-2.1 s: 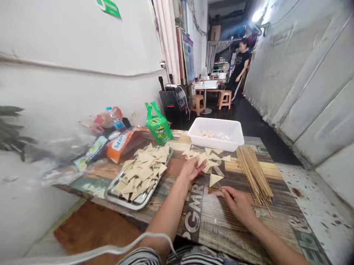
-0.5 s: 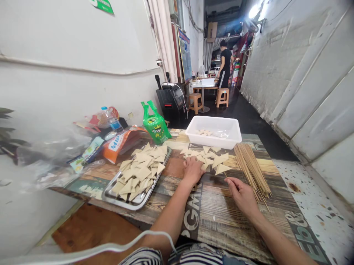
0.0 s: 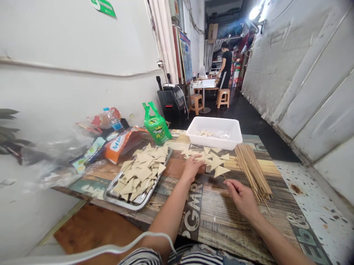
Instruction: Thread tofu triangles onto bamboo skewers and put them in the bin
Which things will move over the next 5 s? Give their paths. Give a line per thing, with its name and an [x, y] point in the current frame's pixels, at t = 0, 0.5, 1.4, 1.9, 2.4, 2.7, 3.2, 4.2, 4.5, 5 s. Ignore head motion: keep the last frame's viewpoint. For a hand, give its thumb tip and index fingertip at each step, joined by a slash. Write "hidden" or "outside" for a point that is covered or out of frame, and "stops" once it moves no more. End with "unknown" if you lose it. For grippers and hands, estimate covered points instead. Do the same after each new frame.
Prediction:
bamboo skewer: [222, 174] [215, 182] [216, 181] [216, 181] [217, 181] [217, 181] [216, 182] [216, 181] stops
tofu triangle: [220, 171] [213, 179] stops
tofu triangle: [216, 163] [207, 172] stops
tofu triangle: [198, 158] [196, 157] [189, 155] [196, 158] [195, 155] [196, 155] [196, 156] [202, 157] stops
left hand: [204, 160]/[203, 157] [195, 155]/[195, 155] [188, 151]/[196, 148] [197, 155]/[196, 154] [193, 153]/[193, 153] [194, 153]/[193, 153] [195, 154]/[195, 154] [201, 156]/[201, 155] [198, 155]/[199, 155] [197, 156]/[198, 156]
right hand: [227, 184]/[223, 184] [222, 190]/[217, 191] [223, 191]/[218, 190] [223, 190]/[218, 190] [223, 191]/[219, 190] [223, 191]/[218, 190] [222, 191]/[218, 190] [222, 190]/[219, 190] [222, 191]/[218, 191] [221, 189]/[215, 191]

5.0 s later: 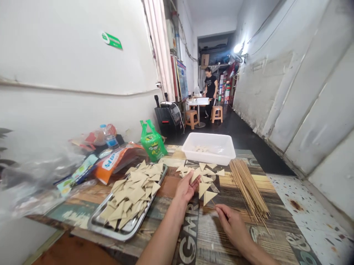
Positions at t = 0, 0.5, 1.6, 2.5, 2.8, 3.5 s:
bamboo skewer: [211, 199] [209, 199] [212, 194] [217, 191] [215, 147] [205, 149]
tofu triangle: [209, 196] [207, 196] [210, 191] [215, 189] [214, 146] [204, 150]
tofu triangle: [203, 188] [201, 188] [205, 183] [209, 181] [207, 145] [200, 150]
tofu triangle: [196, 174] [195, 177] [200, 175] [202, 173] [201, 146] [195, 149]
left hand: [193, 172]/[194, 172] [194, 174]/[194, 174] [202, 176]/[203, 175] [195, 171]/[199, 173] [198, 175]/[198, 173] [200, 179]/[200, 177]
right hand: [218, 209]/[212, 211] [216, 208]/[210, 212] [218, 205]/[213, 206] [226, 200]/[222, 199] [222, 147]/[223, 149] [209, 145]/[209, 144]

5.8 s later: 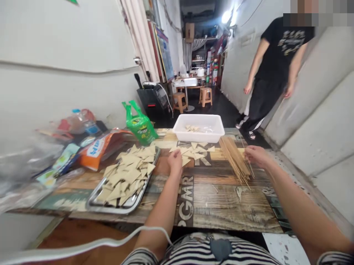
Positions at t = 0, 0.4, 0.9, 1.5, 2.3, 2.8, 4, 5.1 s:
bamboo skewer: [240, 153] [207, 166] [207, 168] [207, 167] [204, 165] [200, 167] stops
left hand: [180, 152]/[180, 149] [186, 157]/[184, 149] [193, 160]/[189, 154] [195, 160]/[187, 156] [189, 156]/[188, 152] [183, 150]/[185, 152] [185, 151]/[186, 151] [190, 153]/[190, 153]
right hand: [241, 150]/[242, 153] [213, 173]/[214, 173] [213, 174]/[213, 176] [213, 174]/[213, 175] [211, 171]/[206, 170] [209, 177]/[203, 172] stops

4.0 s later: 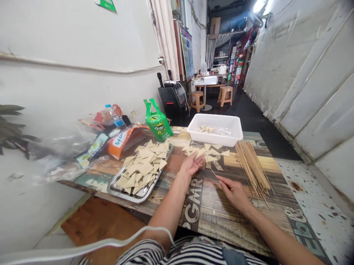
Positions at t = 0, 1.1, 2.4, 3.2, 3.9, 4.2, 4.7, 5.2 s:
bamboo skewer: [211, 170] [213, 170] [216, 169] [222, 167] [221, 166] [216, 169] [213, 174] [213, 175]
tofu triangle: [200, 153] [204, 155] [212, 161] [220, 163] [219, 162] [213, 166] [210, 171] [209, 172]
tofu triangle: hidden hidden hidden [197, 160] [201, 157] [197, 154] [193, 152] [193, 152]
left hand: [197, 152]/[199, 152] [202, 155]/[202, 154] [210, 158]/[210, 158] [200, 170]/[195, 166] [204, 157]/[202, 157] [197, 151]/[198, 151] [191, 150]/[190, 150] [191, 149]/[190, 150]
right hand: [220, 182]/[215, 177] [221, 181]/[216, 179] [222, 179]/[217, 180] [226, 177]/[222, 175] [225, 176]/[221, 174] [221, 179]/[217, 177] [220, 183]/[215, 182] [220, 184]/[215, 182]

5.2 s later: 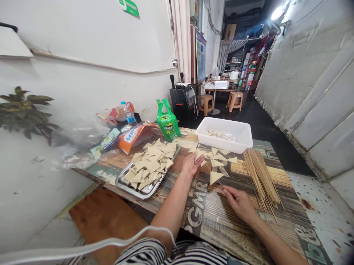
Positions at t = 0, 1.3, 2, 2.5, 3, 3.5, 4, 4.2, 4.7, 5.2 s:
bamboo skewer: [218, 180] [220, 178] [225, 173] [227, 172] [227, 173] [227, 173] [224, 175] [221, 177] stops
tofu triangle: [215, 177] [217, 175] [223, 170] [225, 168] [224, 169] [224, 170] [221, 171] [218, 173] stops
tofu triangle: [199, 155] [208, 158] [220, 161] [221, 161] [221, 161] [221, 161] [216, 163] [213, 165] stops
tofu triangle: hidden hidden hidden hidden hidden [202, 166] [197, 153] [196, 153] [200, 156] [201, 159]
left hand: [197, 152]/[196, 153] [207, 156]/[206, 157] [204, 156]/[205, 154] [206, 165]/[204, 162] [203, 166]/[204, 160] [202, 165]/[200, 164] [197, 150]/[197, 152] [199, 153]/[194, 147] [201, 155]/[198, 152] [200, 155]/[198, 153]
right hand: [225, 191]/[219, 188] [225, 189]/[220, 186] [230, 185]/[226, 181] [232, 183]/[227, 180] [232, 183]/[227, 181] [231, 184]/[226, 181] [229, 185]/[224, 182] [226, 188]/[221, 185] stops

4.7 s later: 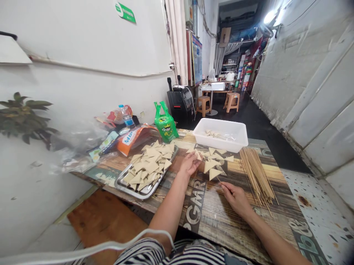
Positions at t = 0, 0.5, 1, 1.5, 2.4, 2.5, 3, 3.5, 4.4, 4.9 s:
left hand: [198, 155]/[196, 152] [197, 155]/[196, 153] [203, 161]/[195, 151] unknown

